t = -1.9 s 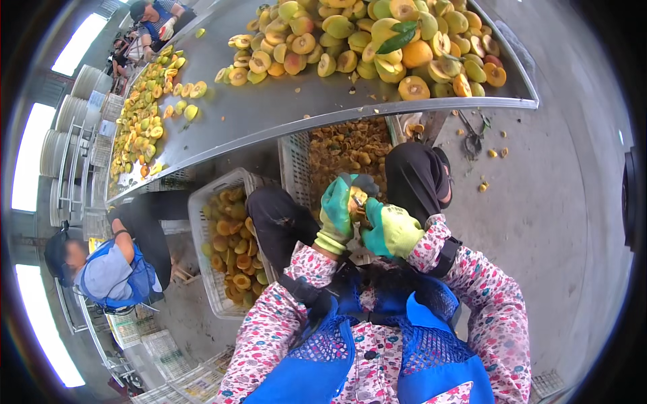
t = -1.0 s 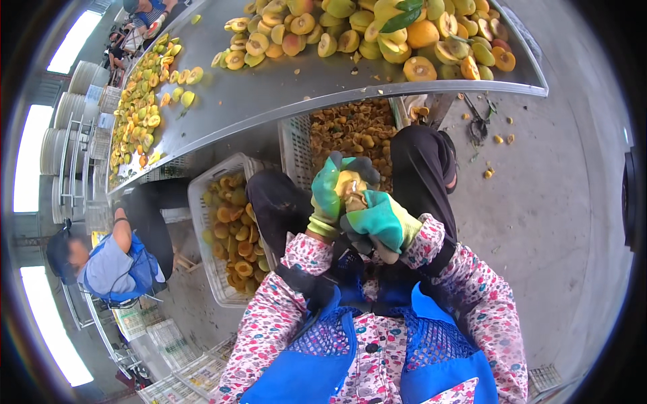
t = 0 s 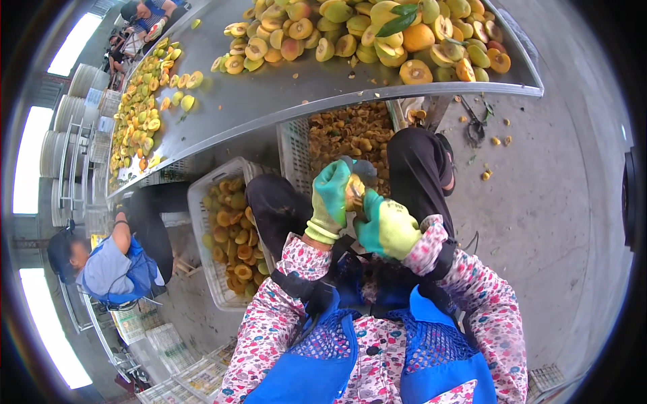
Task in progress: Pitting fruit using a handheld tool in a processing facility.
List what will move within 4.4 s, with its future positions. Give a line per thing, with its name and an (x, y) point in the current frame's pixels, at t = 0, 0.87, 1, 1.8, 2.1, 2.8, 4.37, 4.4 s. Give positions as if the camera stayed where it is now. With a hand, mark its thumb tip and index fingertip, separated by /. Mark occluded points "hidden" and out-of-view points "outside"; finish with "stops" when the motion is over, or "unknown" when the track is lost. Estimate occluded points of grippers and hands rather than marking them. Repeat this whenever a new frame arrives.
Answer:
metal pitting tool with wrapped handle: (359, 205) (366, 205) (367, 208) (337, 197) (342, 188) (312, 211) (353, 175) (353, 177)
yellow peach half: (354, 190) (361, 192) (361, 199) (320, 181) (284, 185) (232, 234) hidden hidden
yellow peach half with a leaf: (387, 18) (387, 18) (387, 18) (387, 18) (387, 18) (387, 18) (325, 172) (326, 173)
left hand: (345, 165)/(362, 170) (352, 160)/(373, 169) (354, 168)/(372, 172) (297, 171)/(315, 154) (252, 175)/(276, 157) (218, 218)/(220, 212) (301, 155)/(325, 143) (300, 159)/(325, 146)
right hand: (358, 223)/(364, 209) (362, 226)/(355, 227) (365, 224)/(369, 234) (338, 214)/(327, 215) (337, 206)/(337, 203) (307, 231)/(305, 226) (350, 197)/(354, 171) (349, 199)/(354, 172)

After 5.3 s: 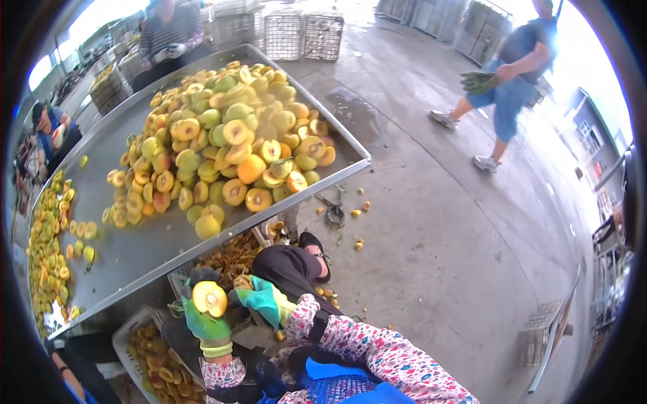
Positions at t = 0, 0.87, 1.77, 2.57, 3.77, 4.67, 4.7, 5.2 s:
metal pitting tool with wrapped handle: (243, 283) (263, 286) (267, 270) (235, 291) (243, 314) (226, 305) stops
yellow peach half with a leaf: (209, 299) (245, 291) (216, 297) (216, 310) (215, 303) stops
left hand: (195, 294)/(200, 280) (209, 272)/(216, 267) (195, 294)/(202, 268) (197, 304)/(211, 283) (200, 295)/(206, 282) (188, 304)/(201, 282) (188, 303)/(201, 282) (195, 294)/(209, 280)
right hand: (234, 292)/(237, 293) (249, 290)/(247, 298) (255, 277)/(252, 276) (231, 302)/(233, 288) (236, 321)/(241, 321) (236, 322)/(231, 296) stops

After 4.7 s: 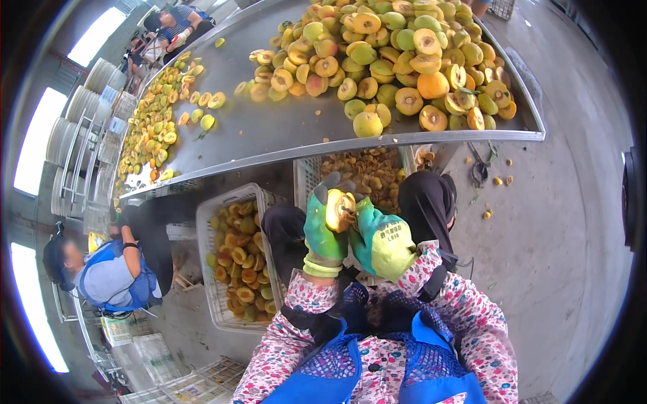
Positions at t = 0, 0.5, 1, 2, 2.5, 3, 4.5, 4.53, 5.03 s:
metal pitting tool with wrapped handle: (353, 217) (354, 214) (350, 212) (370, 220) (369, 224) (378, 228) (364, 234) stops
yellow peach half with a leaf: (340, 210) (343, 210) (343, 200) (360, 212) (358, 216) (366, 220) (359, 227) (358, 226) (363, 222)
left hand: (312, 200)/(332, 183) (323, 193)/(344, 184) (329, 182)/(341, 170) (359, 193)/(363, 182) (362, 198)/(369, 187) (377, 206)/(386, 195) (352, 207)/(361, 193) (349, 205)/(361, 193) (354, 201)/(367, 194)
right hand: (354, 239)/(363, 210) (358, 239)/(363, 214) (351, 230)/(355, 215) (368, 237)/(371, 220) (365, 247)/(371, 233) (371, 252)/(370, 245) (361, 253)/(367, 241) (360, 253)/(367, 241) (368, 250)/(366, 238)

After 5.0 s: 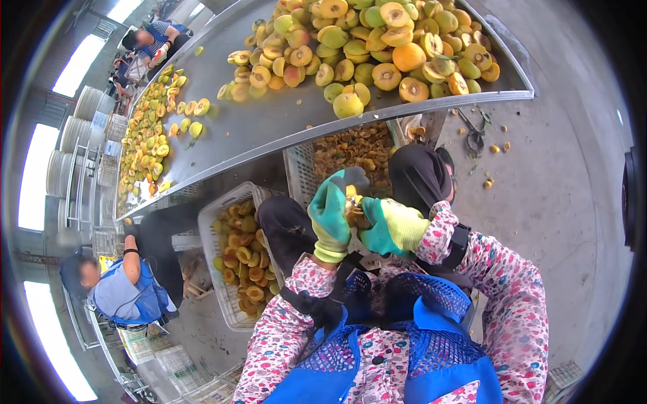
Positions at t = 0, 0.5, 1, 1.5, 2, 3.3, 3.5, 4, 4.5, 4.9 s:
metal pitting tool with wrapped handle: (358, 214) (361, 213) (351, 206) (361, 216) (367, 215) (364, 205) (352, 213) (386, 190) (409, 187) (409, 181)
yellow peach half with a leaf: (352, 203) (350, 207) (345, 196) (355, 209) (361, 204) (324, 188) (310, 189) (235, 231) hidden hidden
left hand: (339, 182)/(353, 174) (359, 188)/(362, 184) (351, 187)/(356, 183) (356, 185)/(366, 182) (359, 183)/(369, 179) (304, 175)/(317, 159) (277, 175)/(295, 153) (215, 214)/(217, 209) (346, 108)/(330, 104) (363, 106)/(341, 102)
right hand: (362, 231)/(359, 219) (363, 238)/(360, 231) (353, 229)/(353, 222) (364, 237)/(358, 235) (366, 239)/(364, 238) (362, 220)/(356, 226) (348, 228)/(353, 229) (374, 208)/(379, 205) (405, 202)/(408, 202) (401, 193)/(405, 192)

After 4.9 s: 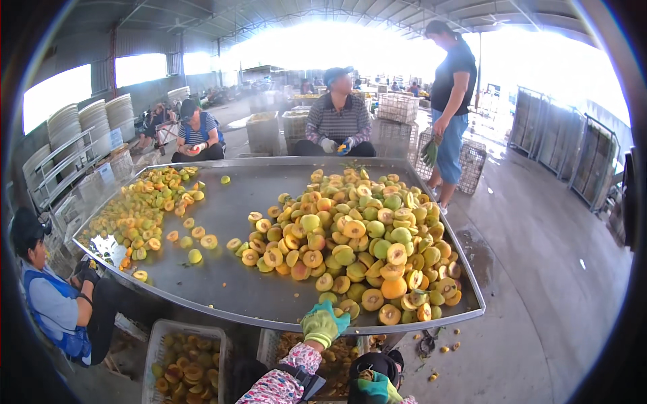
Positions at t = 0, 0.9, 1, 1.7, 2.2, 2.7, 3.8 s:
metal pitting tool with wrapped handle: (366, 376) (368, 375) (367, 375) (423, 376) (423, 378) (394, 374) (390, 377)
left hand: (347, 316)/(329, 306) (344, 318)/(335, 304) (344, 318)/(335, 305) (343, 321)/(329, 297) (340, 324)/(328, 301) (333, 322)/(317, 291) (320, 319)/(317, 303)
right hand: (357, 383)/(360, 383) (361, 380)/(364, 380) (360, 379)/(363, 379) (409, 383)/(407, 379) (408, 383)/(405, 377) (385, 377)/(382, 375) (382, 379)/(377, 379)

